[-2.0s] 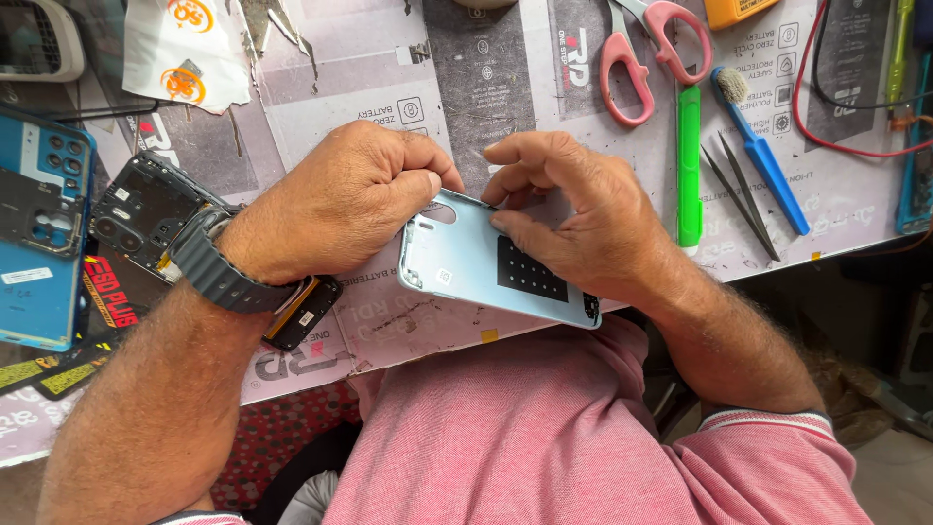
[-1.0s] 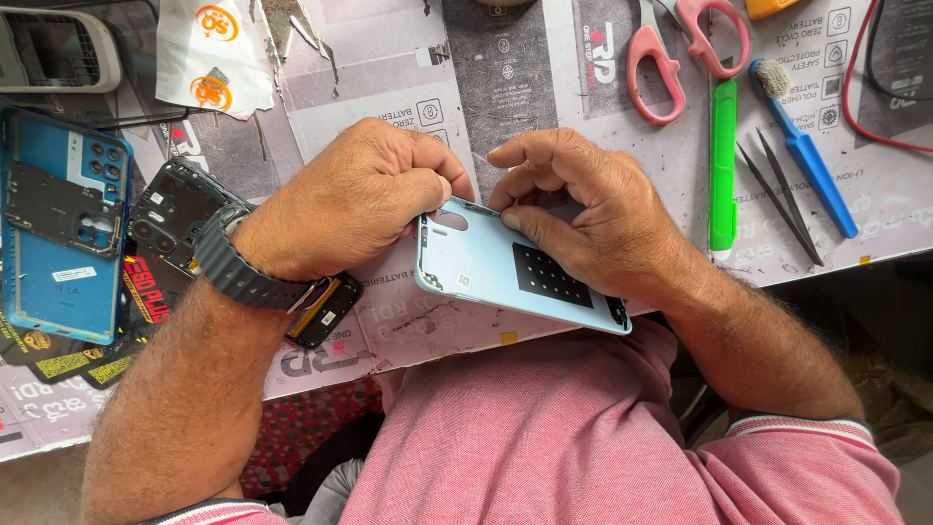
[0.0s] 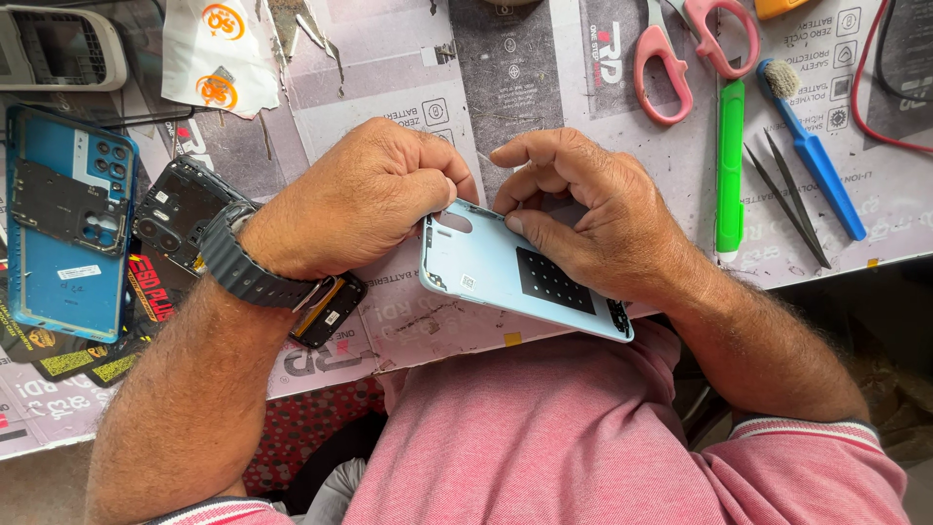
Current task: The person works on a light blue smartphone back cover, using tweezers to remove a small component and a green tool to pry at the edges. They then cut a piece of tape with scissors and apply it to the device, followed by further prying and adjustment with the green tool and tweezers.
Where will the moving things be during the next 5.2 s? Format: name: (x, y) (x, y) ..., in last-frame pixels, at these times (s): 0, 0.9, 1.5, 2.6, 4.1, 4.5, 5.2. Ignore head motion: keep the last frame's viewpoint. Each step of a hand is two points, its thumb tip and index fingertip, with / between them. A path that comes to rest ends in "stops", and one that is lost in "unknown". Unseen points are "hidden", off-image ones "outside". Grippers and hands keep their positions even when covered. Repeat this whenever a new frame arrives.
black metal tweezers: (790, 203) (790, 203) (790, 203) (790, 203) (642, 178) (663, 141) (651, 190)
left hand: (442, 198)/(472, 217) (443, 195)/(471, 212) (440, 195)/(468, 213) (442, 197)/(468, 223) (451, 181)/(479, 201) (449, 181)/(479, 199) (458, 187)/(473, 198)
right hand: (513, 222)/(504, 153) (513, 216)/(504, 148) (513, 219)/(500, 151) (648, 142)/(711, 75) (651, 197)/(704, 135) (668, 165)/(712, 100) (491, 212)/(485, 128)

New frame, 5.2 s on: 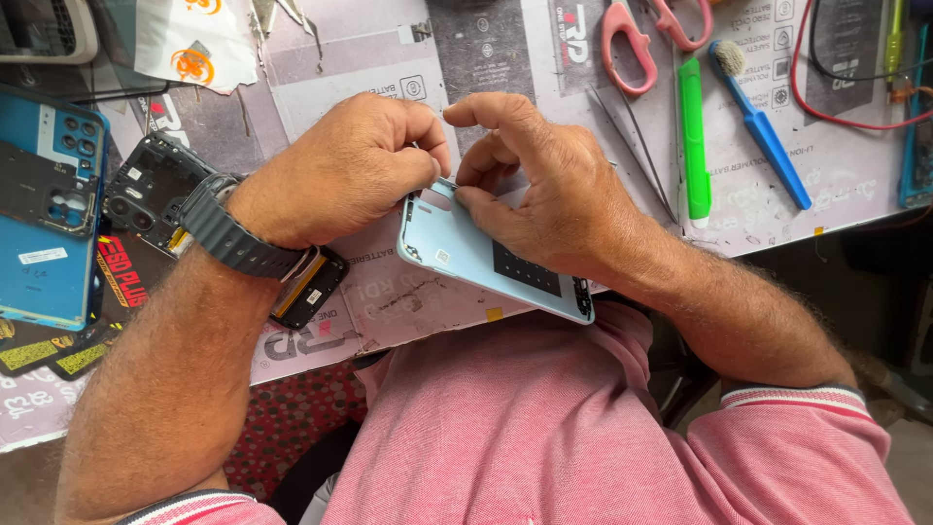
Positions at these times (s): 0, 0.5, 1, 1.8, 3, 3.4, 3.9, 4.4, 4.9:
left hand: (432, 169)/(447, 181) (431, 172)/(443, 185) (435, 170)/(443, 187) (432, 174)/(445, 187) (436, 172)/(461, 175) (436, 167)/(447, 177) (441, 188)/(440, 189) (439, 188)/(432, 176) (445, 178)/(428, 166)
right hand: (466, 193)/(459, 106) (467, 192)/(460, 115) (494, 181)/(489, 144) (464, 193)/(461, 173) (463, 189)/(467, 162) (459, 185)/(440, 127) (480, 205)/(457, 130) (481, 197)/(470, 127) (483, 190)/(478, 124)

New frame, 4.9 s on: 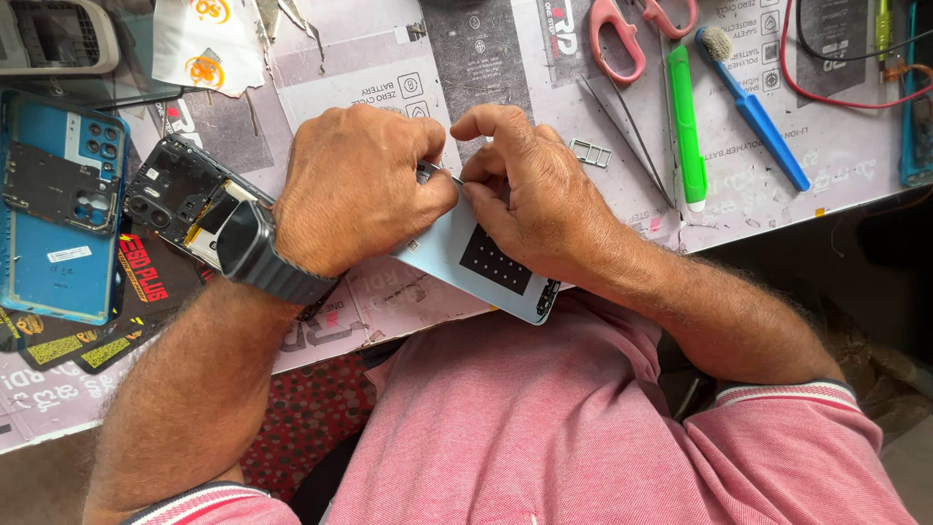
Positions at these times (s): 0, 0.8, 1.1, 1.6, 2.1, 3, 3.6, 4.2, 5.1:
light blue phone back cover: (469, 248) (488, 226) (487, 219) (483, 214) (478, 221) (481, 230) (474, 247) stops
lime green precision screwdriver: (883, 32) (883, 32) (883, 32) (883, 32) (826, 39) (650, 62) (556, 207) (552, 212) (546, 213)
left hand: (439, 180)/(423, 170) (456, 150)/(457, 150) (463, 143)/(455, 157) (459, 129)/(450, 146) (451, 139)/(439, 150) (440, 148)/(437, 150) (434, 158)/(436, 169) (433, 162)/(434, 173) (433, 173)/(430, 177)
right hand: (476, 191)/(467, 127) (698, 122)/(730, 93) (780, 111)/(796, 99) (920, 106)/(928, 84) outside (656, 80)/(671, 30) (500, 205)/(521, 180) (494, 203)/(513, 180) (492, 203)/(513, 183)

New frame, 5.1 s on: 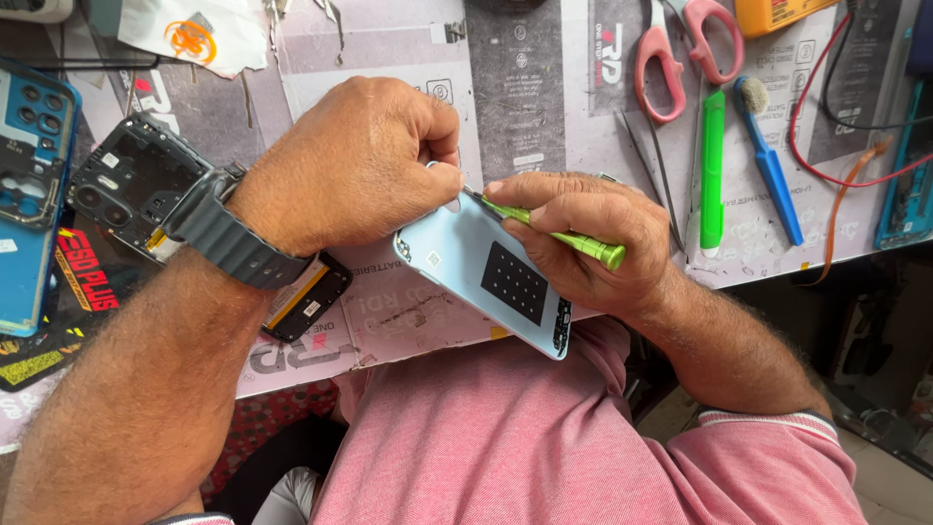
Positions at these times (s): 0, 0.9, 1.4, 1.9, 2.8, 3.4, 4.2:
lime green precision screwdriver: (554, 232) (546, 243) (541, 249) (542, 251) (544, 244) (547, 240) (537, 260)
right hand: (512, 224)/(546, 212) (512, 232)/(540, 228) (507, 235)/(533, 232) (505, 235)/(539, 230) (508, 231)/(538, 224) (511, 230)/(538, 224) (506, 241)/(533, 240)

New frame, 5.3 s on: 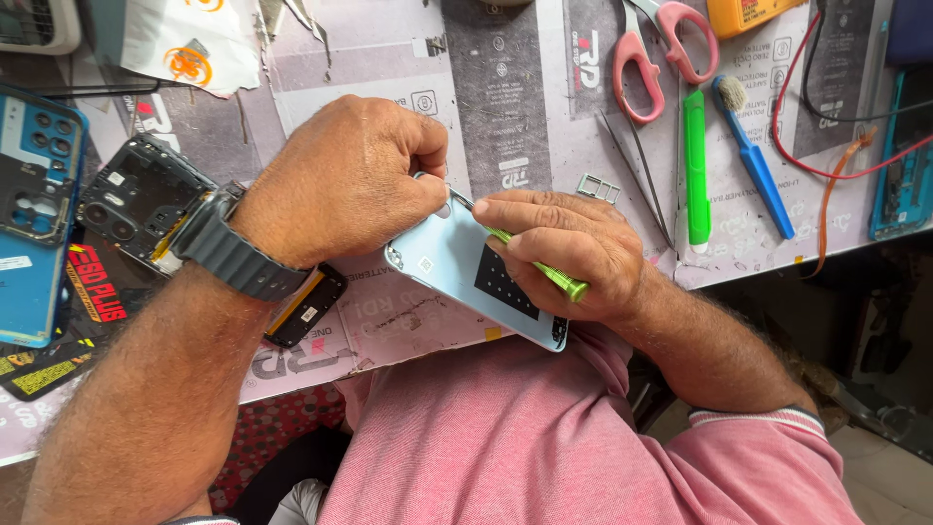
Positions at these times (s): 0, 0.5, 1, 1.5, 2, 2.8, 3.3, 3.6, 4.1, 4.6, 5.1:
light blue phone back cover: (477, 264) (474, 266) (472, 266) (473, 256) (475, 238) (463, 250) (469, 242) (475, 230) (473, 224) (496, 202) (490, 190)
lime green precision screwdriver: (528, 258) (522, 257) (671, 227) (765, 171) (761, 148) (754, 162) (749, 171) stops
pink-handled scissors: (647, 23) (647, 23) (647, 23) (647, 23) (647, 23) (707, 42) (570, 209) (553, 211) (525, 180) (580, 152) (571, 203)
left hand: (432, 188)/(427, 186) (429, 186)/(424, 184) (434, 192)/(431, 186) (454, 174)/(449, 164) (466, 159)/(451, 161) (442, 166)/(444, 161) (444, 151)/(438, 144) (425, 161)/(437, 137) (442, 132)/(449, 125) (447, 156)/(479, 75) (442, 132)/(451, 76)
right hand: (492, 237)/(519, 232) (488, 236)/(516, 235) (621, 236)/(673, 196) (738, 205)/(768, 174) (743, 169)/(761, 163) (730, 37)/(745, 14) (564, 263)/(593, 202) (551, 265)/(580, 207) (532, 220)/(568, 170) (554, 176)/(593, 138) (558, 246)/(597, 190)

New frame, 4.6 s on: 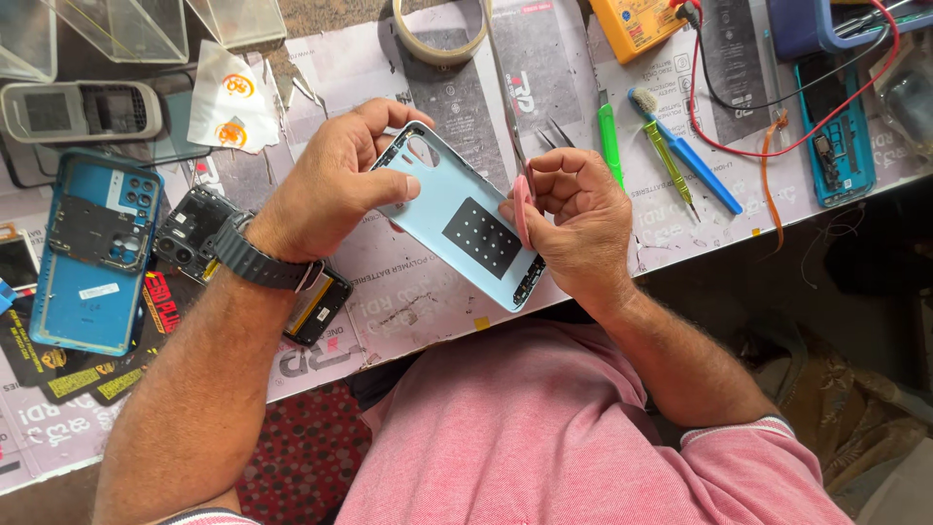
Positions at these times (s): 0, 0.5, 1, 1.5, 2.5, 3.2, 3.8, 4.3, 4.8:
light blue phone back cover: (459, 217) (455, 210) (452, 221) (452, 226) (451, 230) (444, 249) (439, 250) (444, 249) (448, 250)
pink-handled scissors: (523, 172) (514, 206) (505, 205) (507, 206) (507, 207) (532, 167) (478, 147) stops
left hand: (414, 185)/(432, 128) (409, 170)/(413, 132) (415, 175)/(412, 141) (417, 180)/(414, 146) (415, 182)/(416, 145) (409, 194)/(420, 155) (404, 200)/(441, 147) (415, 195)/(425, 194) (412, 178)/(437, 183)
right hand: (510, 196)/(535, 162) (519, 247)/(537, 196) (510, 248)/(523, 209) (511, 243)/(524, 214) (514, 243)/(526, 213) (532, 207)/(550, 184) (475, 191)/(482, 185) (481, 186)/(490, 182) (639, 186)/(644, 168)

